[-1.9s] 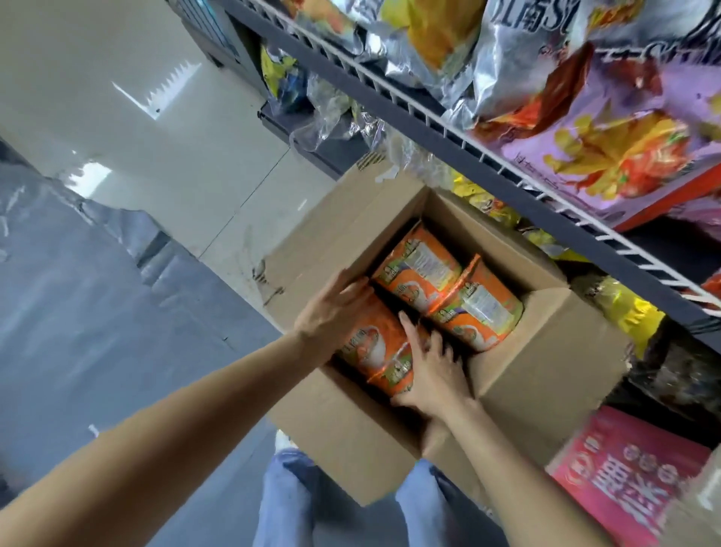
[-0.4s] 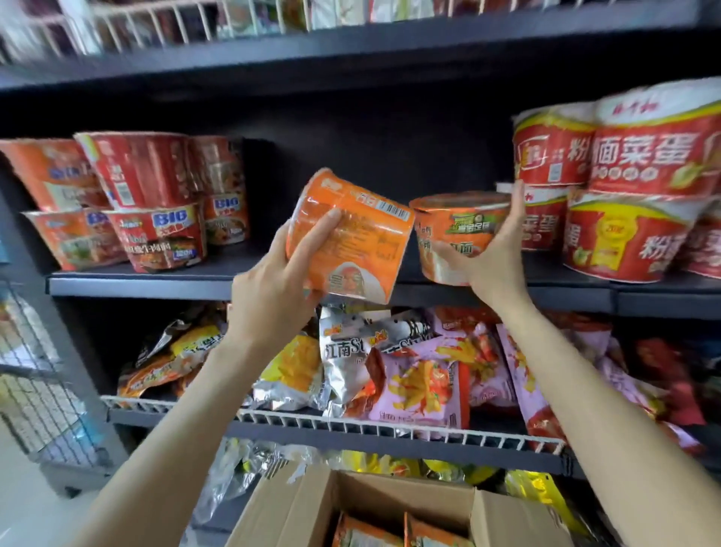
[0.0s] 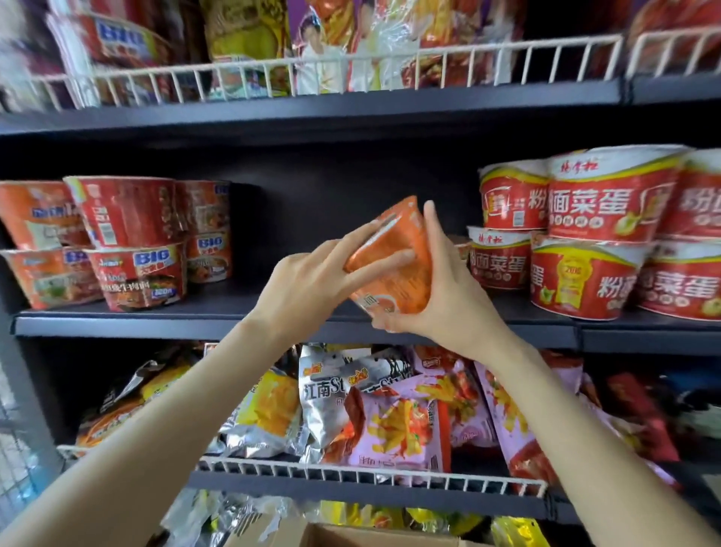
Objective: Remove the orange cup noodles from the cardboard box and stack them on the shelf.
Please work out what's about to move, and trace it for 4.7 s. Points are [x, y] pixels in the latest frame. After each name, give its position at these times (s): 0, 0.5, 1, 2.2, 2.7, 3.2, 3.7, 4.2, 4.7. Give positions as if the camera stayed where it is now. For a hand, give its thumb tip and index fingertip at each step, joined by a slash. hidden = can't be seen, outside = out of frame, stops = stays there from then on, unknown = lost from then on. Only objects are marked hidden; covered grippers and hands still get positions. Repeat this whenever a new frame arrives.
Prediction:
orange cup noodles: [457, 250] [427, 278] [421, 259] [419, 304] [419, 304] hidden hidden hidden hidden
orange cup noodles: [392, 262] [441, 201] [429, 204] [429, 204] [429, 204] [429, 204] [429, 204] hidden hidden
orange cup noodles: hidden hidden hidden outside [457, 337] [447, 282] [447, 282] [421, 274] [435, 276]
orange cup noodles: hidden hidden hidden outside [310, 403] [391, 247] [463, 197] [427, 206] [427, 206]
left hand: [324, 277]/[400, 246] [429, 270]/[381, 226] [385, 292]/[379, 268] outside [308, 458]/[298, 380] [343, 284]/[397, 222] [421, 244]/[432, 195] [407, 266]/[390, 224] outside/[289, 528]
right hand: [369, 319]/[430, 199] [426, 213]/[485, 180] [437, 270]/[438, 222] outside/[405, 511] [432, 364]/[496, 310] [452, 238]/[500, 191] [436, 219]/[501, 193] [430, 250]/[465, 217] outside

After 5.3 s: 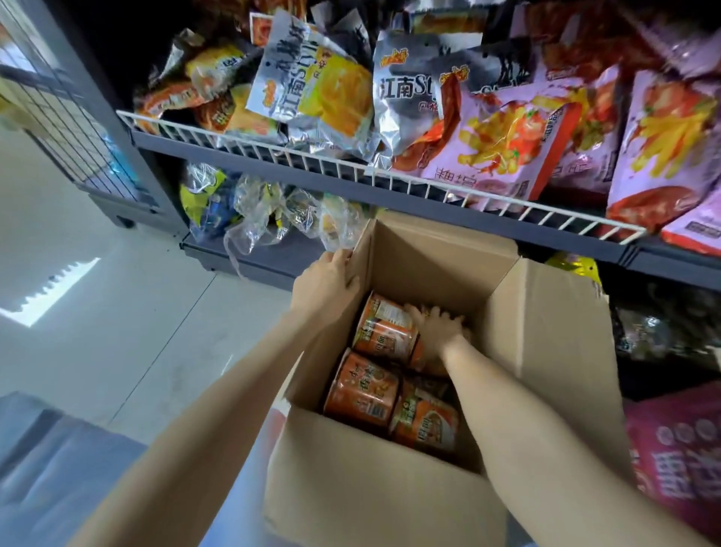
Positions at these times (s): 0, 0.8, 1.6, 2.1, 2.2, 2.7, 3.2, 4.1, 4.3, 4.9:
orange cup noodles: [437, 347] [384, 240] [311, 240] [312, 239] [311, 238] [312, 197] outside outside outside outside
orange cup noodles: [386, 328] [386, 328] [394, 335] [388, 332] [386, 332] [437, 260] outside outside outside outside
left hand: [355, 273]/[348, 249] [397, 279]/[324, 180] [339, 263]/[245, 195] [336, 263]/[248, 200] [336, 262]/[247, 200] [341, 228]/[245, 156] [479, 34]/outside outside outside [380, 190]/[371, 171]
right hand: [424, 349]/[413, 303] [405, 248]/[435, 173] [385, 302]/[413, 289] [399, 356]/[384, 295] [397, 351]/[383, 296] [421, 294]/[468, 216] outside outside outside [418, 233]/[418, 221]

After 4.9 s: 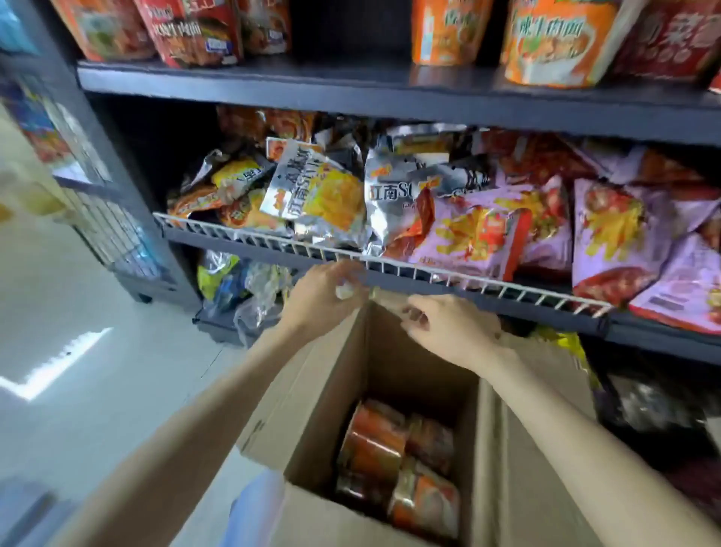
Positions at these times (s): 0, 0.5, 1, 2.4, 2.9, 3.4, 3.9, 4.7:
orange cup noodles: [373, 440] [368, 446] [414, 369] [435, 37] stops
orange cup noodles: [425, 501] [425, 501] [425, 501] [425, 501] [422, 509] [403, 476] [404, 316] outside
open cardboard box: [411, 434] [411, 452] [407, 463] [420, 406] [404, 459] [415, 459] [391, 469] [391, 469]
left hand: [368, 285]/[361, 268] [353, 350]/[349, 346] [359, 346]/[354, 323] [378, 162]/[378, 144] [349, 356]/[349, 331] [349, 353]/[348, 331] [362, 332]/[355, 300] outside
right hand: [403, 319]/[404, 307] [378, 457]/[363, 397] [410, 401]/[425, 307] [431, 208]/[420, 198] [393, 521]/[381, 462] [392, 477]/[392, 436] [423, 326]/[425, 258] outside

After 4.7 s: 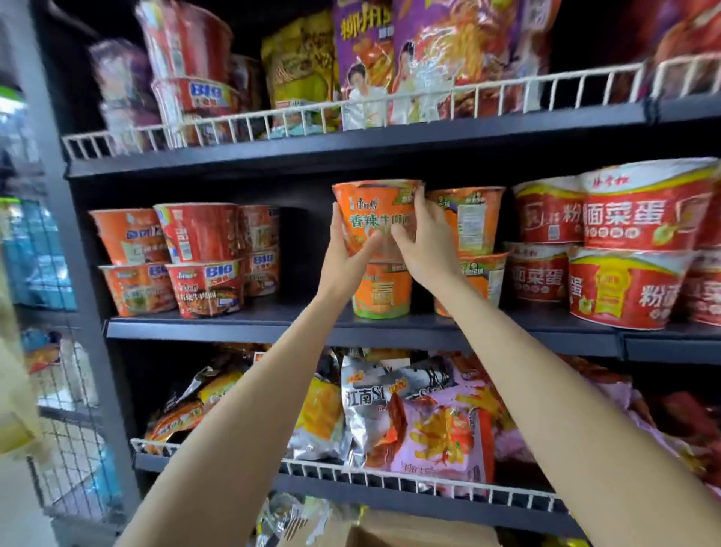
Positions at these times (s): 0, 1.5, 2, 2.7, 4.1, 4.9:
orange cup noodles: hidden outside outside [345, 436] hidden hidden
open cardboard box: [411, 530] outside outside outside outside outside
left hand: [380, 233]/[339, 204] outside/[342, 539] outside/[343, 542] [340, 474]/[320, 421] outside outside
right hand: [394, 221]/[419, 182] outside outside [354, 469]/[384, 404] outside outside

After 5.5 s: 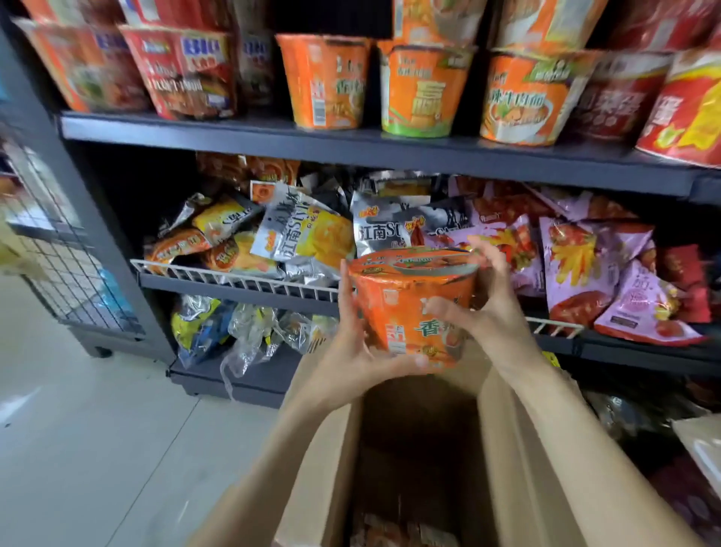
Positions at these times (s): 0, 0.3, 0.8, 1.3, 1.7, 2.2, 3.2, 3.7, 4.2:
orange cup noodles: [415, 307] [327, 125] outside outside stops
orange cup noodles: [377, 532] [377, 532] [377, 532] [377, 532] [377, 532] [377, 532] outside outside [400, 513]
orange cup noodles: [431, 537] [431, 537] [431, 537] [431, 537] [431, 537] [431, 537] hidden hidden [467, 498]
open cardboard box: [419, 462] [419, 462] [419, 462] [419, 462] [436, 484] [443, 536] [454, 539] stops
left hand: [421, 363]/[353, 267] [369, 183]/[236, 82] outside [354, 205]/[352, 183] [368, 361]/[349, 350] [358, 404]/[353, 403] outside/[401, 504] outside/[399, 519] [393, 518]/[412, 465]
right hand: [428, 316]/[462, 236] [355, 131]/[383, 103] [338, 33]/outside [415, 214]/[399, 201] [435, 399]/[423, 388] [378, 488]/[372, 454] unknown

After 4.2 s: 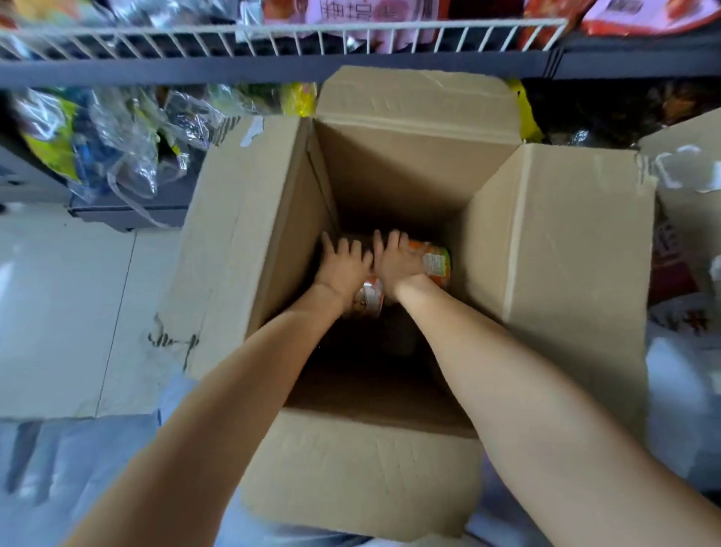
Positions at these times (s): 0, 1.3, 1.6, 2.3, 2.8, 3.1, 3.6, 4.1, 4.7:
orange cup noodles: [358, 290] outside hidden hidden hidden hidden hidden hidden hidden
orange cup noodles: [419, 265] hidden hidden hidden hidden hidden hidden outside outside

